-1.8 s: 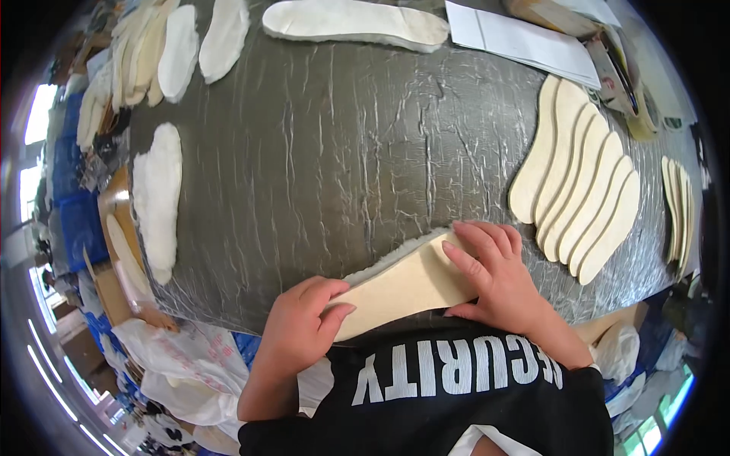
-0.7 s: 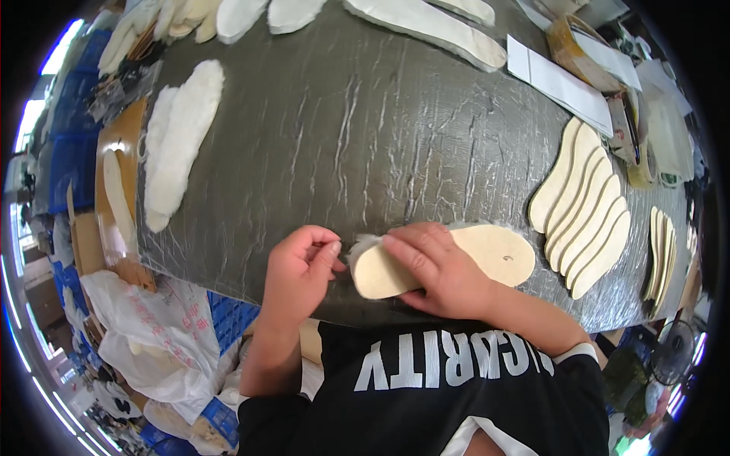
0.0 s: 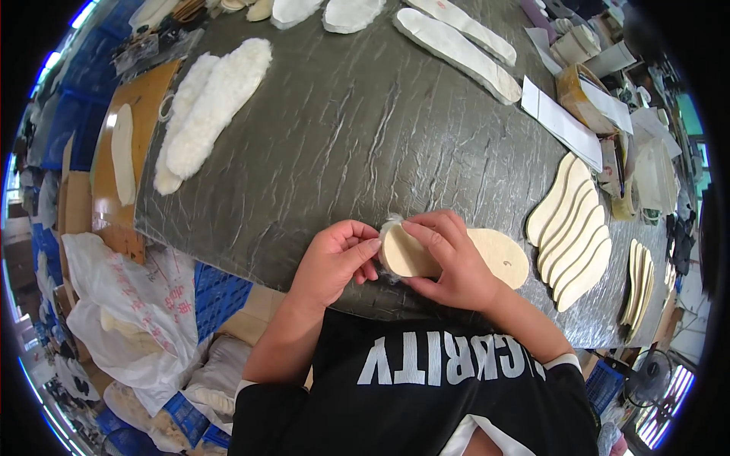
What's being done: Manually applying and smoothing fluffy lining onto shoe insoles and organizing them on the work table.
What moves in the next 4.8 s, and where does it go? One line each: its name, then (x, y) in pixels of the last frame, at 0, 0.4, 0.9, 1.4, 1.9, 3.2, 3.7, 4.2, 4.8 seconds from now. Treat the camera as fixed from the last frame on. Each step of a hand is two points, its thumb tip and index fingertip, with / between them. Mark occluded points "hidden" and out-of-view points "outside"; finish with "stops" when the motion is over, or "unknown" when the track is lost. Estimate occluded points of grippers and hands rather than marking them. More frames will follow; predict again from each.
beige insole with fluffy white lining: (451, 255) (450, 255) (448, 255) (448, 253) (451, 254) (458, 253) (464, 262) stops
left hand: (374, 240)/(379, 242) (378, 248)/(381, 249) (379, 247)/(385, 249) (387, 248)/(392, 251) (380, 244)/(381, 247) (391, 219)/(392, 209) (401, 224)/(400, 233) (388, 227)/(390, 216) (415, 232)/(418, 241)
right hand: (413, 280)/(402, 228) (417, 286)/(413, 226) (421, 284)/(413, 219) (419, 286)/(410, 221) (422, 278)/(430, 229) (463, 276)/(471, 264) (460, 285)/(466, 275) (450, 269)/(453, 259) (449, 243)/(449, 239)

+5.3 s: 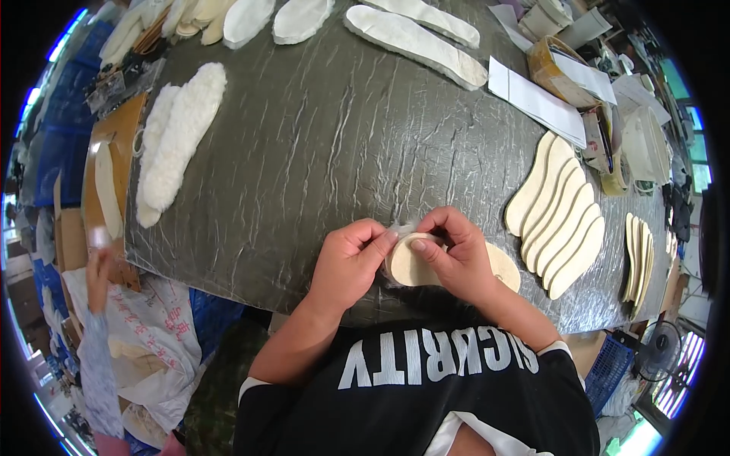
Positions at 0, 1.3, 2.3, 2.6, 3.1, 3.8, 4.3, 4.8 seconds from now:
beige insole with fluffy white lining: (436, 262) (446, 261) (441, 276) (437, 279) (438, 280) (446, 301) (425, 297) (446, 274)
left hand: (389, 237)/(392, 249) (417, 266)/(402, 252) (394, 278)/(386, 262) (388, 274)/(380, 267) (399, 292)/(380, 280) (411, 292)/(401, 271) (368, 289)/(362, 277) (423, 309)/(413, 270)
right hand: (412, 245)/(419, 233) (412, 252)/(429, 239) (397, 294)/(402, 264) (393, 291)/(399, 273) (400, 274)/(403, 268) (399, 243)/(383, 250) (414, 298)/(424, 290) (464, 253)/(456, 247)

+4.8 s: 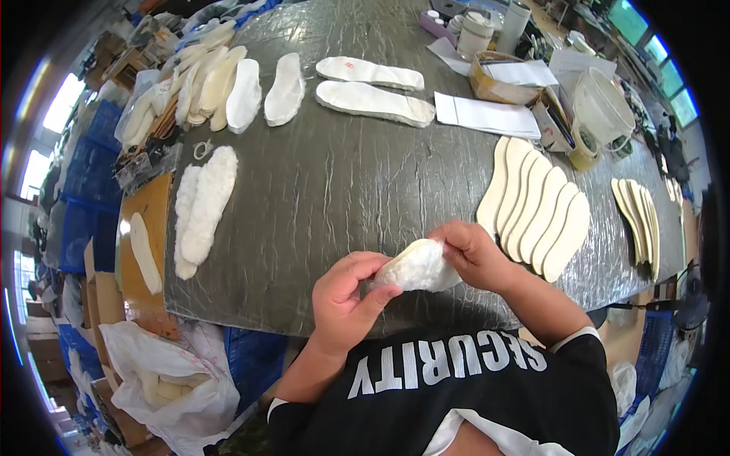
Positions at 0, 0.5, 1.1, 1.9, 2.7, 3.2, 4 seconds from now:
beige insole with fluffy white lining: (420, 267) (422, 269) (422, 283) (429, 270) (415, 276) (416, 286) (444, 304)
left hand: (399, 292)/(387, 265) (405, 275)/(399, 262) (390, 250)/(387, 244) (374, 265)/(371, 252) (368, 276)/(357, 263) (348, 263)/(367, 275) (384, 322)/(382, 327)
right hand: (437, 252)/(429, 248) (414, 254)/(414, 253) (395, 249)/(392, 245) (404, 236)/(390, 261) (425, 273)/(432, 269) (436, 287)/(442, 280) (410, 335)/(406, 322)

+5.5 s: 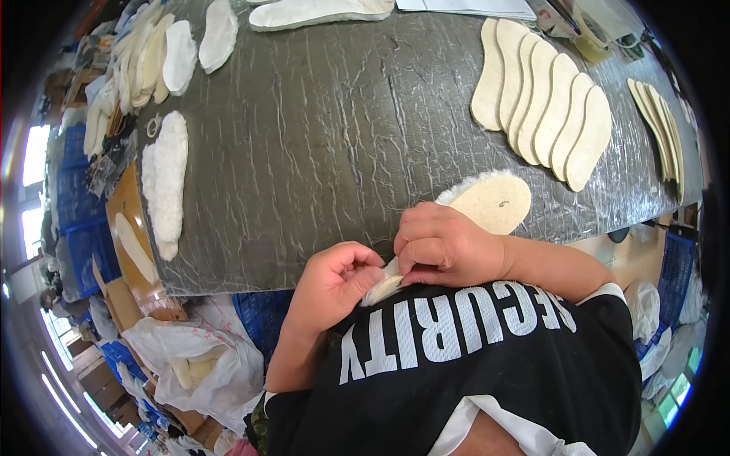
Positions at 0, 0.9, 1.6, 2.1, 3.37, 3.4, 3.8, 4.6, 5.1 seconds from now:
beige insole with fluffy white lining: (447, 234) (452, 238) (455, 234) (421, 233) (175, 176) stops
beige felt insole: (591, 139) (591, 139) (591, 139) (591, 139) (595, 125) (596, 126) (645, 127) (387, 174) (386, 175)
left hand: (376, 267)/(376, 272) (391, 279)/(380, 278) (387, 282)/(379, 278) (369, 245)/(367, 242) (457, 169)/(473, 142) (500, 182)/(520, 158) (537, 165)/(542, 148) (303, 189)/(316, 187) (365, 34)/(362, 32)
right hand: (410, 283)/(410, 272) (405, 282)/(408, 269) (391, 278)/(395, 265) (416, 231)/(420, 193) (565, 183)/(574, 171) (565, 180)/(574, 169) (668, 165)/(665, 161) (466, 170)/(473, 166) (432, 170)/(437, 163)

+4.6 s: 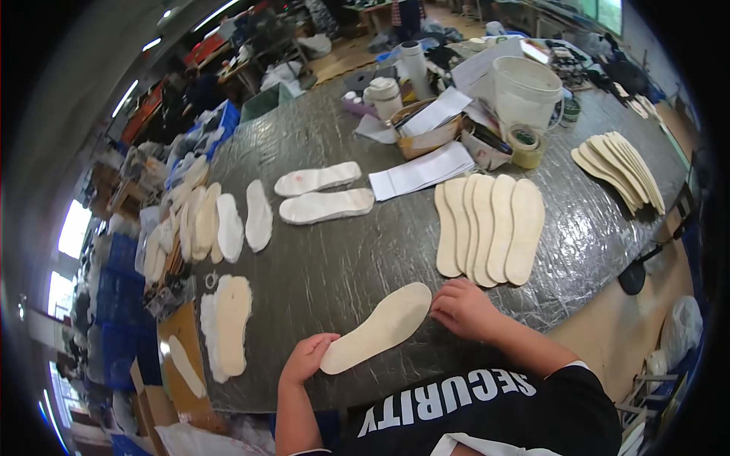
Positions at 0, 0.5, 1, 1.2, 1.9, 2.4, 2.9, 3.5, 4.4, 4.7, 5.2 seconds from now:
beige felt insole: (379, 329) (370, 327) (377, 328) (382, 332) (395, 366) (428, 367) (446, 316) (412, 307) (416, 307) (420, 306) (425, 305)
white fluffy lining: (326, 205) (326, 205) (326, 205) (327, 207) (386, 324) (400, 329) stops
left hand: (328, 343)/(337, 341) (361, 222)/(359, 220) (353, 245)/(353, 246) (356, 214)/(359, 215) (337, 340)/(338, 344) (415, 411)/(424, 369) (414, 390)/(394, 346) (376, 355)/(368, 323) (378, 353)/(376, 321) (381, 354)/(379, 321) (389, 353)/(384, 320)
right hand: (434, 316)/(439, 312) (412, 321)/(414, 316) (422, 292)/(420, 280) (420, 305)/(420, 299) (457, 353)/(453, 351) (451, 359)/(447, 356) (448, 330)/(448, 323) (446, 328)/(431, 314) stops

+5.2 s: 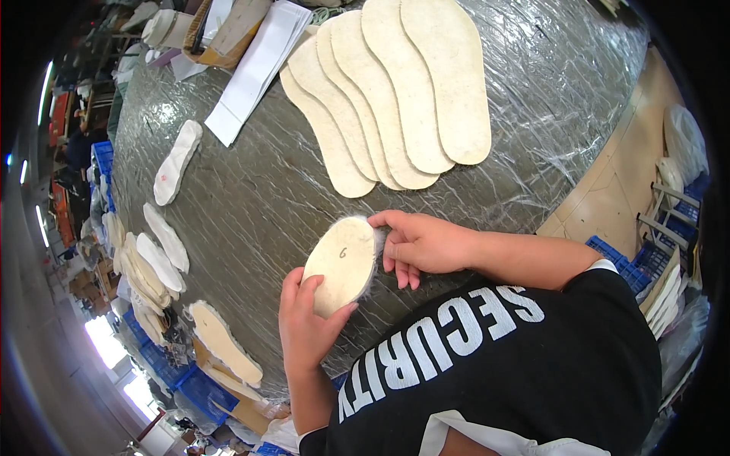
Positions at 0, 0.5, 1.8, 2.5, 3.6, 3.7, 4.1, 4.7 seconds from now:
beige felt insole: (338, 270) (339, 269) (353, 285) (359, 282) (338, 301) (336, 303) (344, 306) (334, 295)
white fluffy lining: (368, 274) (368, 274) (333, 274) (342, 264) (350, 268) (351, 267) (365, 253) (322, 283)
left hand: (349, 308)/(318, 281) (353, 306)/(320, 276) (335, 316)/(315, 300) (337, 297)/(331, 294) (325, 299)/(332, 296) (325, 297)/(332, 295) (326, 293)/(327, 295) (318, 319)/(320, 317)
right hand: (392, 253)/(371, 228) (392, 251)/(373, 224) (408, 282)/(343, 249) (403, 289)/(340, 248) (336, 318)/(331, 310) (335, 322)/(331, 313) (350, 314)/(343, 302) (318, 301)/(313, 296)

